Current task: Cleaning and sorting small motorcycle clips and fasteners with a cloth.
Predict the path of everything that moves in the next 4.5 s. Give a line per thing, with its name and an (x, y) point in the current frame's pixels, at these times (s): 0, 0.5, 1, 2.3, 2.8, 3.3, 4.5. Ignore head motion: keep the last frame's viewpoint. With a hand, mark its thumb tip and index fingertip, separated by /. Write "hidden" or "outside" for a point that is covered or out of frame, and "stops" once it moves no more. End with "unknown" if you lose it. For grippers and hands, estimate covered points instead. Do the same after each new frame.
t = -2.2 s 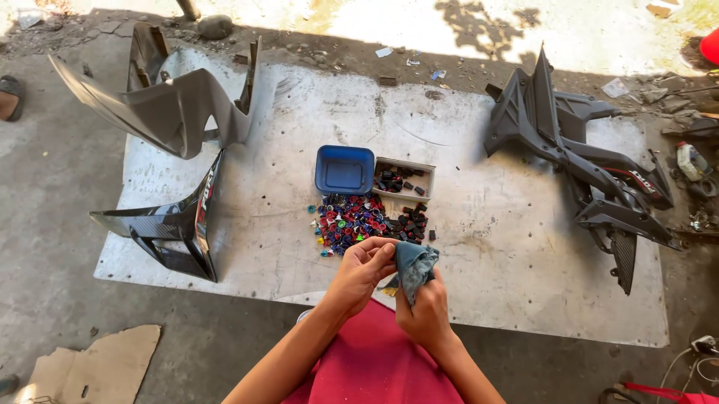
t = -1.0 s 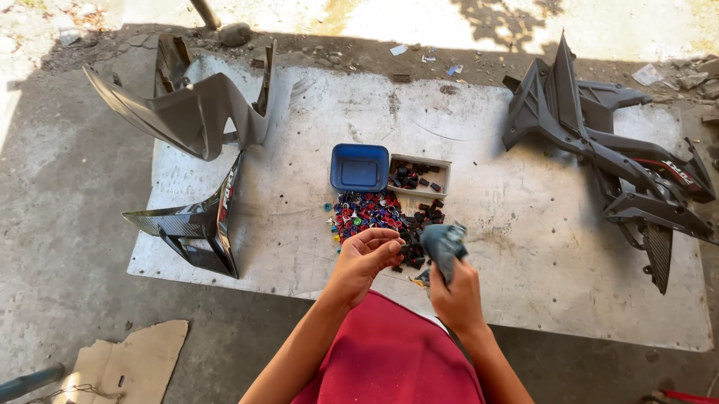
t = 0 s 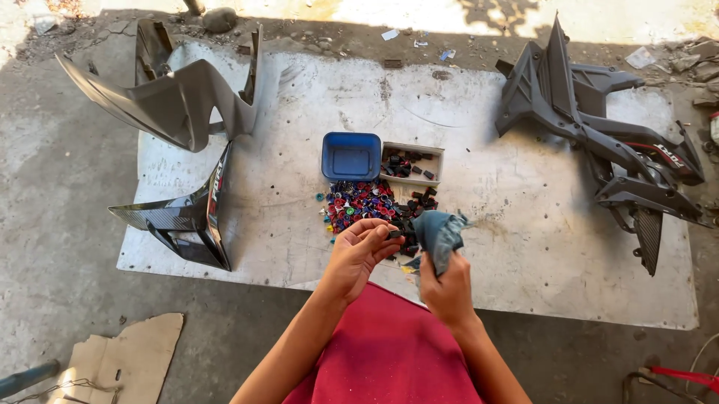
blue-grey cleaning cloth: (438, 236) (420, 252) (417, 252) (422, 251) (418, 258) (434, 261) (418, 250)
left hand: (384, 229)/(384, 224) (410, 272)/(403, 223) (383, 246)/(376, 230) (392, 234)/(389, 229) (408, 255)/(410, 243) (398, 236)/(394, 214) (396, 226)/(400, 210)
right hand: (425, 253)/(422, 267) (415, 275)/(419, 288) (420, 273)/(416, 270) (407, 263)/(410, 263) (409, 281)/(409, 269) (424, 280)/(421, 279) (399, 274)/(398, 268)

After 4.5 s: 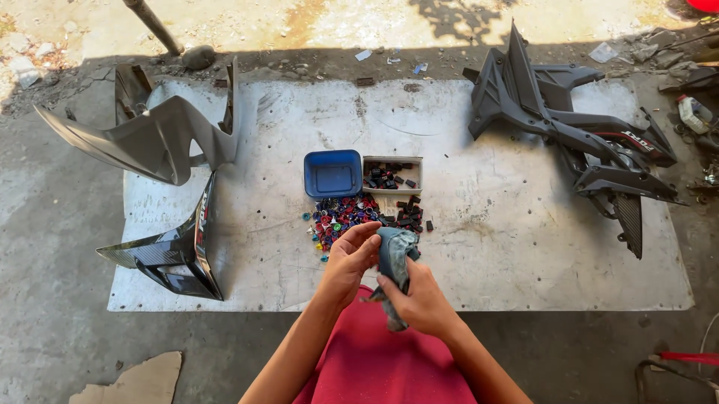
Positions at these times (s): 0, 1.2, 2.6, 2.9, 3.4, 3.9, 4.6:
blue-grey cleaning cloth: (395, 258) (396, 254) (419, 240) (412, 248) (406, 256) (428, 247) (427, 262)
small black plastic clip: hidden (378, 234) (387, 233) (381, 228) (382, 239) (384, 251) (383, 260)
left hand: (376, 239)/(380, 225) (367, 235)/(367, 219) (377, 231)/(374, 224) (371, 227)/(373, 215) (388, 260)/(385, 237) (392, 269)/(386, 226) (383, 276)/(391, 227)
right hand: (380, 282)/(379, 276) (383, 269)/(382, 266) (397, 257)/(403, 262) (389, 265)/(397, 277) (390, 276)/(400, 291) (419, 269)/(425, 285) (421, 286)/(426, 290)

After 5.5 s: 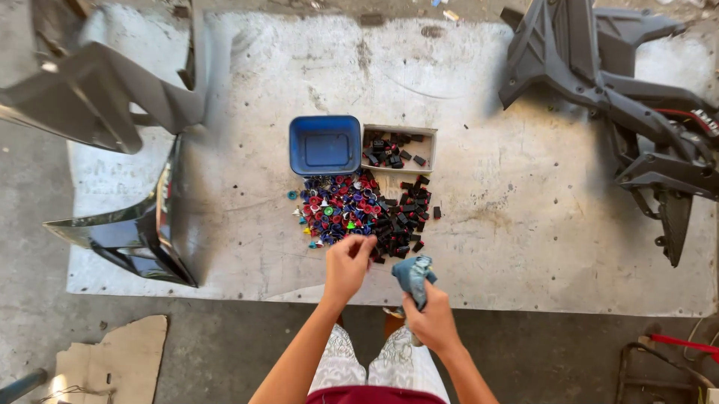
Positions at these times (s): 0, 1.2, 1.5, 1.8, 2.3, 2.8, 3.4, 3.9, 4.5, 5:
blue-grey cleaning cloth: (413, 278) (411, 244) (395, 264) (410, 277) (420, 285) (425, 273) (419, 279) (417, 311) (428, 289) (433, 281)
small black plastic clip: hidden (386, 197) (378, 237) (378, 247) (377, 272) (380, 282) (380, 287) (383, 286) (390, 283) (390, 282)
left hand: (373, 239)/(375, 251) (388, 201)/(385, 197) (371, 245)/(378, 240) (381, 267)/(397, 263) (362, 269)/(374, 271) (370, 275)/(378, 287) (368, 279)/(377, 292) (371, 281)/(380, 287) (380, 284)/(386, 283) (378, 288)/(384, 278)
right hand: (405, 297)/(404, 298) (398, 250)/(402, 254) (393, 286)/(387, 266) (402, 309)/(397, 295) (408, 308)/(407, 304) (416, 303)/(420, 310) (411, 307)/(414, 313) (402, 329)/(408, 344) (409, 308)/(412, 319) (416, 304)/(415, 308)

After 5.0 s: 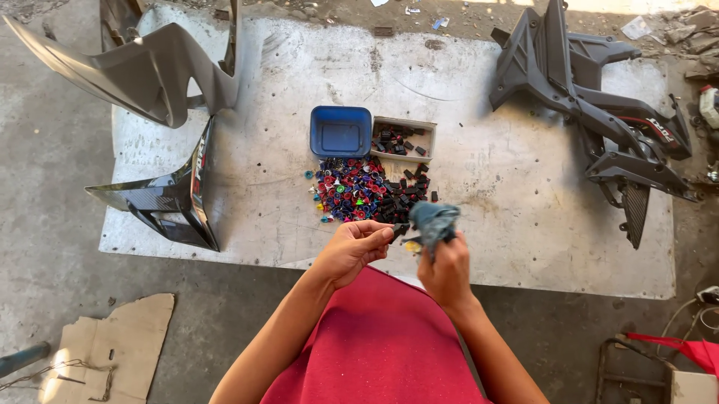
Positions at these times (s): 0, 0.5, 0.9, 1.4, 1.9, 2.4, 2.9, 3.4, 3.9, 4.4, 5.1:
blue-grey cleaning cloth: (434, 223) (416, 241) (416, 240) (430, 240) (432, 234) (409, 248) (436, 237) (434, 231) (425, 240) (431, 218) (417, 241)
small black plastic clip: (399, 230) (399, 232) (398, 234) (398, 237) (396, 238) (396, 242) (397, 246) (392, 238) (388, 231) (398, 229) (372, 190)
left hand: (390, 233)/(393, 229) (401, 247)/(398, 227) (392, 245)/(396, 234) (392, 245)/(396, 234) (393, 249)/(398, 233) (392, 256)/(397, 217) (394, 256)/(404, 222) (386, 233)/(407, 227) (393, 239)/(393, 216) (389, 235)/(394, 222) (381, 194)/(379, 189)
right hand: (421, 240)/(419, 246) (416, 257)/(419, 267) (415, 266)/(406, 251) (421, 268)/(416, 258) (423, 259)/(422, 256) (407, 278)/(400, 263) (429, 260)/(424, 245) (422, 255)/(421, 263) (402, 254)/(408, 268) (419, 237)/(416, 245) (417, 235)/(411, 235)

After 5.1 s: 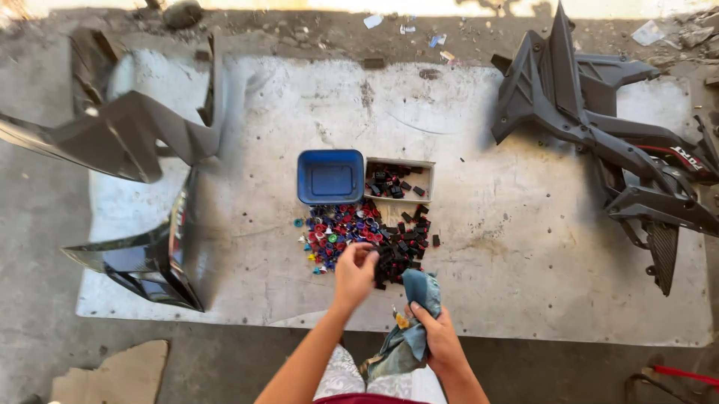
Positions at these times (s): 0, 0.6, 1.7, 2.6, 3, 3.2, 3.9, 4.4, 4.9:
blue-grey cleaning cloth: (415, 314) (408, 312) (418, 275) (408, 325) (414, 312) (393, 335) (409, 331) (408, 320) (380, 326)
small black plastic clip: (365, 252) (383, 192) hidden hidden hidden hidden hidden hidden hidden
small black plastic clip: hidden hidden hidden (380, 304) (386, 302) (377, 292) (360, 295) (361, 305) (354, 298)
left hand: (375, 258)/(373, 251) (385, 196)/(376, 193) (381, 245)/(377, 240) (378, 286)/(396, 277) (384, 282)/(408, 276) (373, 269)/(397, 262) (354, 280)/(371, 276) (357, 290)/(379, 276) (358, 289)/(386, 258)
right hand: (414, 308)/(408, 306) (406, 306)/(402, 307) (406, 286)/(404, 294) (403, 362)/(403, 358) (404, 348)/(402, 328) (395, 375)/(396, 370) (408, 374)/(410, 367) (398, 358)/(397, 347) (381, 374)/(375, 357)

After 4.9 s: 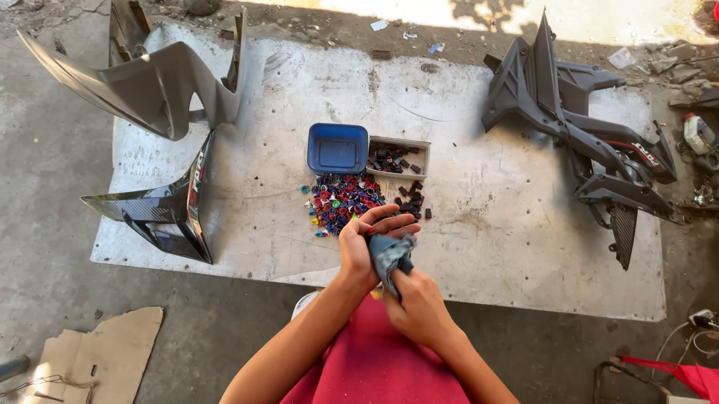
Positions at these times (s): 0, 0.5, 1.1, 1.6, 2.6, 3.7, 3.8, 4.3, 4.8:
blue-grey cleaning cloth: (390, 257) (410, 258) (415, 263) (434, 254) (429, 244) (397, 262) (397, 262) (401, 250) (401, 263)
small black plastic clip: (367, 239) (370, 247) (368, 235) (396, 250) hidden (377, 169) hidden hidden hidden
left hand: (371, 230)/(393, 207) (371, 235)/(400, 208) (367, 223)/(394, 199) (385, 240)/(408, 188) (379, 243)/(397, 196) (384, 164)/(375, 172) (385, 183)/(384, 188) (398, 200)/(394, 196) (375, 232)/(383, 239)
right hand: (390, 294)/(385, 282) (399, 286)/(396, 283) (406, 290)/(398, 286) (423, 282)/(417, 281) (426, 268)/(421, 267) (394, 261)/(392, 263) (394, 262)/(392, 266) (397, 250)/(396, 254) (403, 285)/(395, 279)

